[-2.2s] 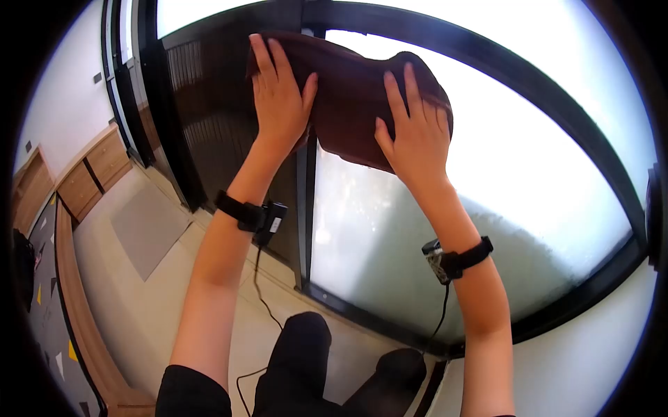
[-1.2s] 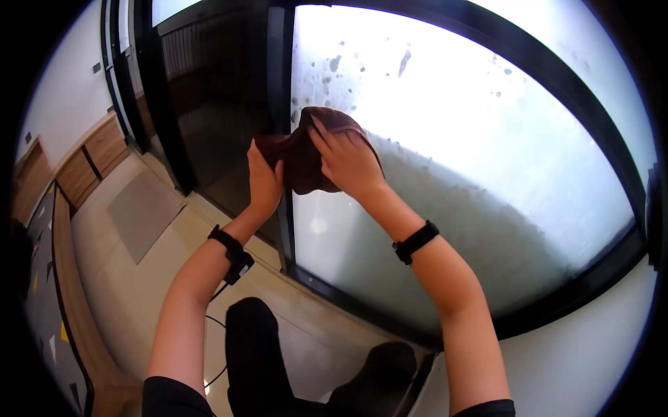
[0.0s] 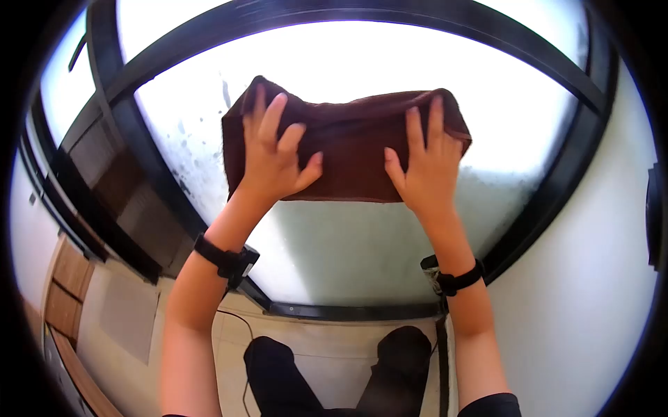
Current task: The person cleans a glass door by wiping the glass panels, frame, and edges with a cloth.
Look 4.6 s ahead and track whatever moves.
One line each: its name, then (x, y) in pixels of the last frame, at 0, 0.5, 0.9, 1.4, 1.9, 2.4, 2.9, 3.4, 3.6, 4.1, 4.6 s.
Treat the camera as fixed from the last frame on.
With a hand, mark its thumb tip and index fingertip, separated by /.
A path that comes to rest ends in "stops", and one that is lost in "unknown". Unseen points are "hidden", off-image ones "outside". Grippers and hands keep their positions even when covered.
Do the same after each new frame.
brown cleaning cloth: (347, 146) (441, 103) (448, 176) (541, 150) (518, 159) (523, 164) (490, 161) (461, 230) (438, 260) (374, 176) (294, 225)
left hand: (318, 147)/(305, 118) (415, 113)/(440, 72) (437, 169)/(458, 137) (529, 165)/(545, 132) (510, 160)/(522, 132) (511, 184)/(520, 158) (478, 136)/(499, 109) (443, 229)/(466, 222) (413, 253)/(436, 248) (335, 178)/(340, 144) (280, 225)/(280, 212)
right hand: (391, 148)/(408, 105) (482, 109)/(524, 85) (478, 184)/(508, 170) (569, 142)/(585, 125) (548, 142)/(555, 123) (546, 157)/(557, 136) (537, 144)/(550, 127) (486, 236)/(498, 225) (469, 262)/(478, 246) (409, 177)/(437, 146) (302, 203)/(280, 184)

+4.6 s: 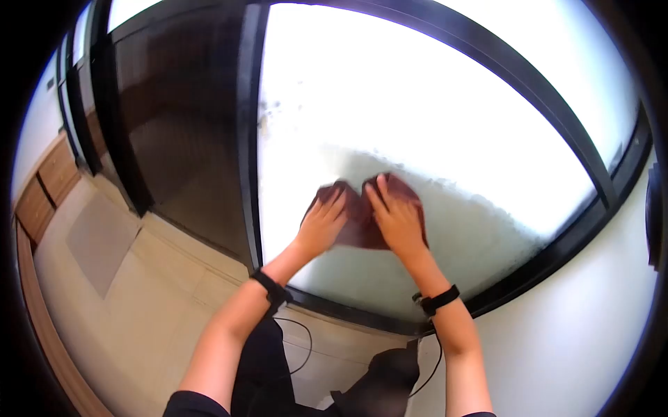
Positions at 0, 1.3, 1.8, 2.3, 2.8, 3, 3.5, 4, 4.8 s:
brown cleaning cloth: (362, 216) (260, 204) (264, 228) (283, 206) (319, 230) (360, 174) (382, 173) (218, 96) (215, 76)
left hand: (343, 210)/(347, 197) (262, 218)/(248, 213) (261, 241)/(252, 237) (302, 224)/(291, 203) (326, 238)/(317, 217) (372, 191)/(356, 153) (374, 176)/(384, 158) (216, 80)/(206, 54) (211, 71)/(199, 44)
right hand: (383, 198)/(375, 171) (247, 219)/(244, 216) (248, 243)/(241, 237) (300, 199)/(294, 178) (327, 232)/(319, 212) (383, 180)/(390, 148) (406, 174)/(402, 160) (243, 83)/(241, 61) (223, 102)/(244, 77)

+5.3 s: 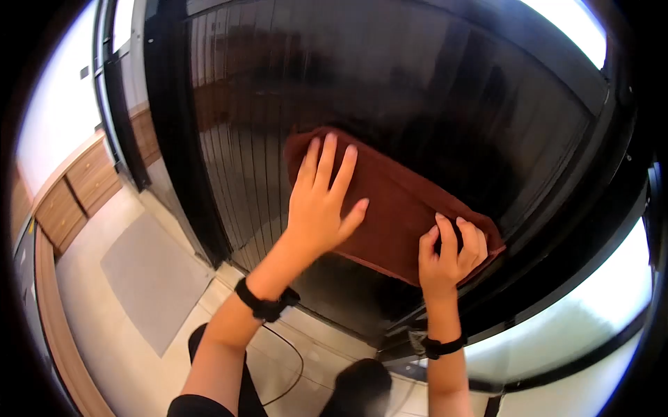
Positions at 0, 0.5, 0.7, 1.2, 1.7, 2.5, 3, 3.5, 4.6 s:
brown cleaning cloth: (388, 206) (302, 100) (235, 69) (211, 86) (206, 134) (309, 82) (342, 233) (469, 184) (414, 288)
left hand: (364, 203)/(352, 150) (274, 83)/(267, 34) (212, 75)/(197, 45) (202, 55)/(180, 38) (197, 129)/(190, 119) (301, 66)/(287, 16) (329, 232)/(346, 200) (454, 173)/(481, 118) (428, 301)/(459, 301)
right hand: (446, 225)/(449, 209) (360, 94)/(373, 41) (258, 63)/(243, 26) (218, 58)/(224, 14) (206, 141)/(201, 106) (360, 73)/(377, 18) (357, 233)/(371, 199) (482, 205)/(529, 184) (423, 296)/(447, 299)

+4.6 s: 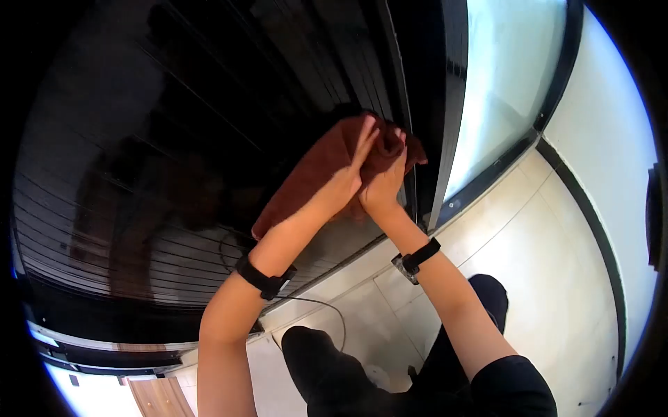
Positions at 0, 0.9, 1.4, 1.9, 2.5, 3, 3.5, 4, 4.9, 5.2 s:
brown cleaning cloth: (336, 172) (322, 209) (352, 193) (371, 208) (309, 260) (381, 200) (306, 255) (253, 253) (183, 310) (211, 308)
left hand: (363, 165)/(383, 131) (337, 207)/(356, 176) (371, 196)/(389, 175) (398, 223)/(400, 206) (303, 266)/(330, 251) (381, 205)/(406, 188) (306, 265)/(332, 248) (256, 250)/(228, 224) (191, 306)/(172, 314) (221, 292)/(209, 304)
right hand: (361, 162)/(384, 136) (345, 213)/(359, 189) (363, 204)/(381, 193) (392, 207)/(404, 197) (328, 256)/(336, 254) (404, 206)/(411, 196) (332, 249)/(320, 242) (258, 270)/(264, 238) (190, 313)/(168, 314) (218, 315)/(200, 319)

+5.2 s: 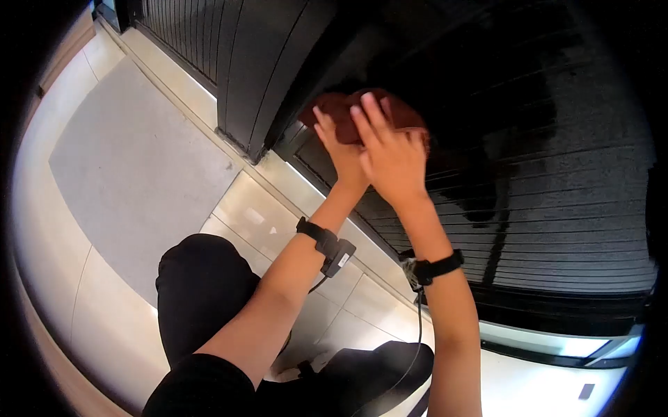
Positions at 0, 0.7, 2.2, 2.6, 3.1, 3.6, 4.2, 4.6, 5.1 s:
brown cleaning cloth: (360, 120) (316, 134) (420, 190) (486, 206) (398, 227) (459, 239) (496, 276) (431, 270) (501, 284)
left hand: (379, 133)/(345, 104) (341, 141)/(318, 138) (429, 197)/(387, 173) (456, 223)/(461, 198) (381, 219)/(395, 211) (448, 242)/(469, 235) (489, 274)/(511, 270) (425, 259)/(441, 261) (486, 283)/(505, 282)
right hand: (370, 146)/(359, 107) (305, 154)/(297, 127) (433, 207)/(434, 173) (480, 224)/(499, 200) (407, 239)/(424, 223) (447, 250)/(462, 245) (489, 280)/(505, 275) (427, 279)/(436, 274) (490, 292)/(505, 289)

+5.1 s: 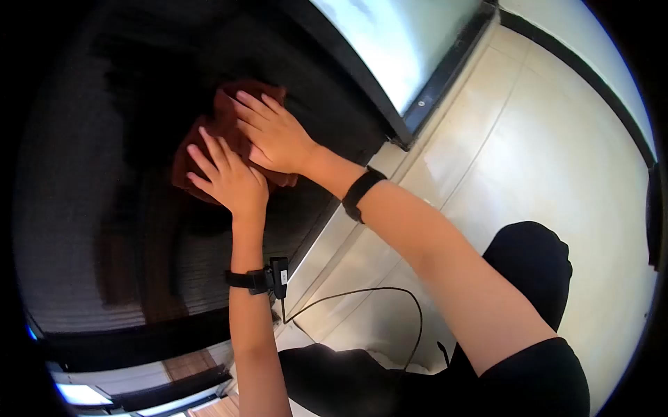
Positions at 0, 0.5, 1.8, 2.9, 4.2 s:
brown cleaning cloth: (232, 141) (282, 182) (223, 203) (146, 264) (146, 297)
left hand: (250, 154)/(228, 131) (271, 199)/(254, 175) (225, 213)/(196, 200) (158, 278)/(134, 285) (153, 291)/(141, 297)
right hand: (253, 146)/(238, 120) (305, 181)/(299, 157) (239, 211)/(231, 197) (160, 258)/(129, 258) (161, 340)/(157, 347)

